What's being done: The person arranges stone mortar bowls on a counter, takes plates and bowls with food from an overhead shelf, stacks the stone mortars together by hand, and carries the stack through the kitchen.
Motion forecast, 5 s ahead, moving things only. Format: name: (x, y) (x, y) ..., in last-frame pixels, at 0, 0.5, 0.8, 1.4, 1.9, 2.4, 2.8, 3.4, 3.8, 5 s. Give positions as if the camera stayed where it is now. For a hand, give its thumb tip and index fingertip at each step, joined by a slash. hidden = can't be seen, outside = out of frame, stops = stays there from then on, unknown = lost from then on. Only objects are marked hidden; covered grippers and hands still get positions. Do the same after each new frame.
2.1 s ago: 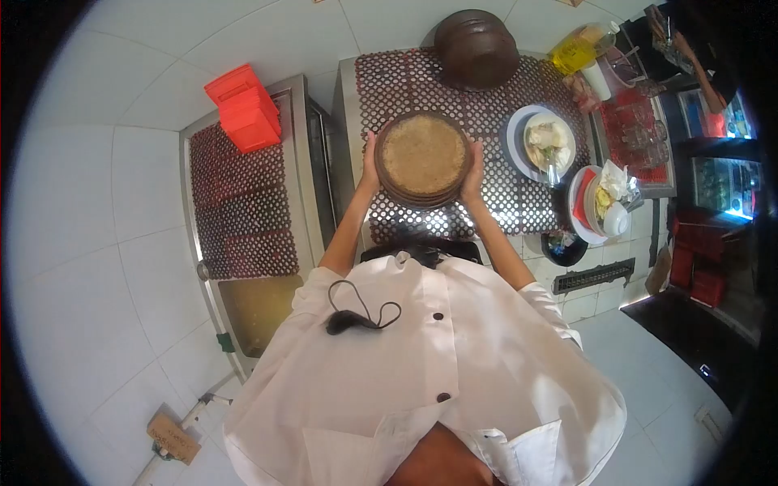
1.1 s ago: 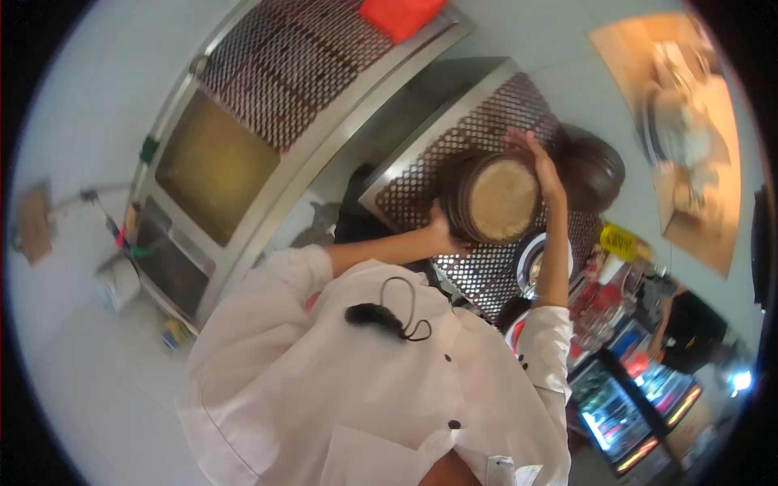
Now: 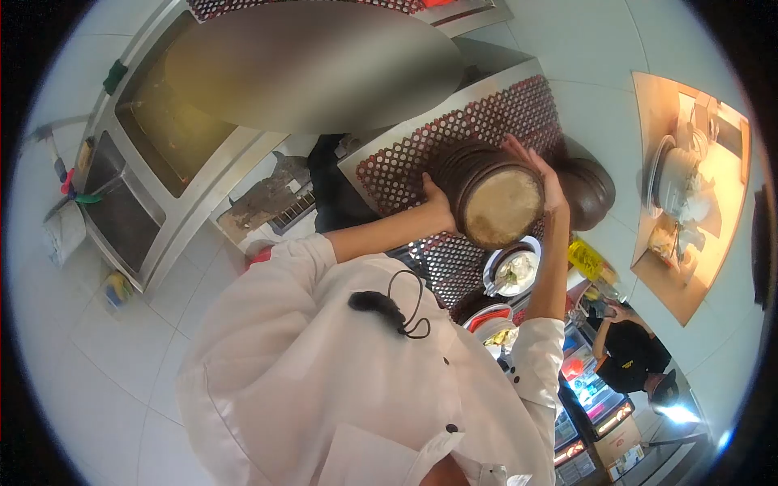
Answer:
stack of stone dishes with tan top: (500, 204) (495, 204) (496, 206) (484, 204) (477, 200) (487, 202) (491, 201) (506, 210) (509, 216) (499, 209)
left hand: (423, 173)/(469, 196) (426, 172)/(470, 194) (427, 156)/(435, 161) (476, 126)/(482, 130) (484, 133)/(490, 133) (495, 133)/(498, 137) (501, 136)/(496, 128) (529, 172)/(531, 155) (526, 176)/(533, 144) (510, 156)/(512, 127)
right hand: (533, 149)/(509, 139) (520, 147)/(501, 141) (558, 154)/(531, 145) (520, 208)/(507, 183) (523, 199)/(513, 177) (534, 205)/(517, 179) (538, 204)/(523, 186) (549, 208)/(536, 189) (550, 200)/(543, 184) (544, 228)/(527, 198)

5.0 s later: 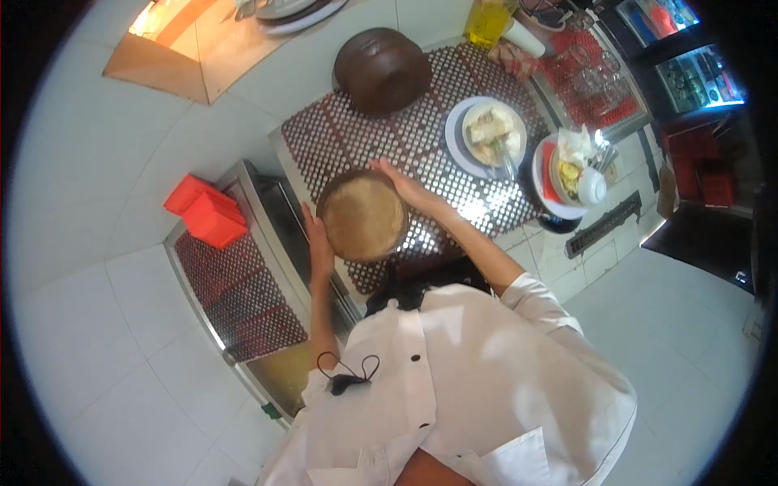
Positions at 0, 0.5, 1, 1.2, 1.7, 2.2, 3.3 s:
stack of dark brown stone dishes: (382, 70) (380, 71) (368, 79) (370, 105) (379, 111) (477, 290) (470, 250)
left hand: (311, 217)/(298, 202) (374, 108)/(331, 67) (370, 111)/(336, 75) (370, 133)/(339, 96) (354, 140)/(331, 96) (440, 305)/(422, 273) (433, 267)/(437, 254)
right hand: (383, 159)/(370, 164) (408, 78)/(416, 31) (395, 84)/(383, 37) (398, 110)/(387, 72) (415, 139)/(411, 88) (511, 332)/(523, 289) (491, 257)/(486, 256)

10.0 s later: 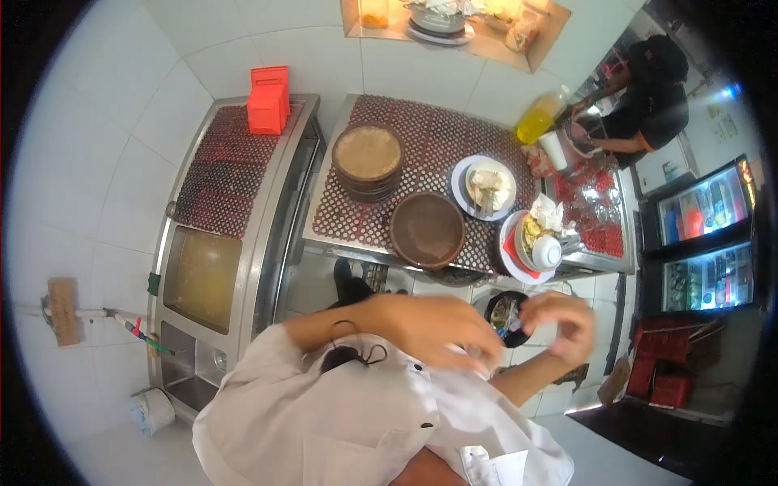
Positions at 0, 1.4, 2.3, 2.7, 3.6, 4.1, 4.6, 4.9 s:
left hand: (479, 376)/(486, 367) (308, 385)/(328, 358) (311, 253)/(343, 248) (325, 154)/(324, 152) (337, 148)/(352, 133) (331, 145)/(347, 133) (342, 150)/(354, 146) (340, 136)/(355, 126)
right hand: (550, 348)/(536, 314) (336, 398)/(333, 380) (431, 254)/(420, 249) (418, 167)/(415, 170) (385, 150)/(395, 165) (379, 145)/(402, 159) (381, 129)/(403, 142) (390, 131)/(408, 143)

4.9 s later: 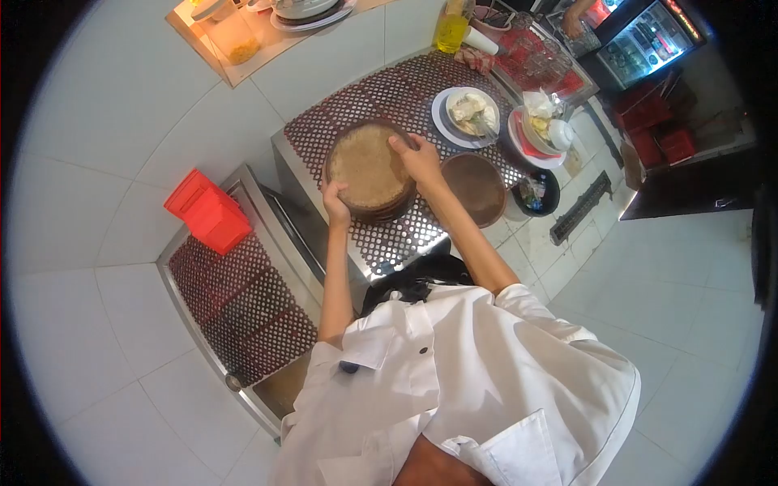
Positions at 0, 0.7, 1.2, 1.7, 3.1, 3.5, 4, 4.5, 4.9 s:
stack of stone dishes with tan top: (370, 166) (474, 179) (481, 182) (473, 187) (480, 178) (480, 178) hidden hidden hidden
stack of stone dishes with dark top: (374, 195) (374, 195) (374, 195) (374, 195) (373, 190) (359, 191) (468, 172) (487, 176) (481, 180)
left hand: (339, 182)/(338, 160) (453, 181)/(446, 151) (459, 182)/(451, 158) (435, 189)/(425, 180) (346, 195)/(342, 187) (331, 196)/(333, 188) (435, 171)/(431, 156) (463, 173)/(448, 158) (449, 165)/(436, 171)
right hand: (391, 139)/(405, 136) (497, 161)/(501, 161) (496, 163)/(496, 156) (483, 143)/(469, 149) (376, 156)/(375, 172) (372, 156)/(368, 166) (505, 135)/(490, 147) (524, 143)/(505, 152) (512, 149)/(499, 157)

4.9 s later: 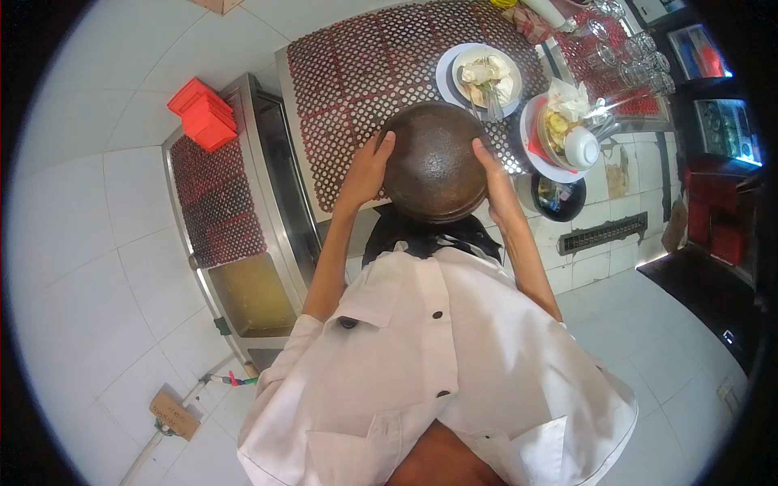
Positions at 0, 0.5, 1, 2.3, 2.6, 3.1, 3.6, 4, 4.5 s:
left hand: (386, 134)/(387, 134) (394, 133)/(396, 124) (396, 126)/(395, 99) (423, 239)/(423, 236) (427, 249)/(432, 237) (425, 258)/(432, 252) (427, 255)/(432, 239) (401, 251)/(399, 247) (380, 281)/(379, 274)
right hand: (477, 140)/(474, 142) (480, 149)/(486, 150) (512, 126)/(478, 116) (468, 240)/(464, 229) (458, 248)/(463, 243) (451, 250)/(456, 249) (447, 254)/(442, 237) (449, 232)/(447, 228) (440, 245)/(444, 237)

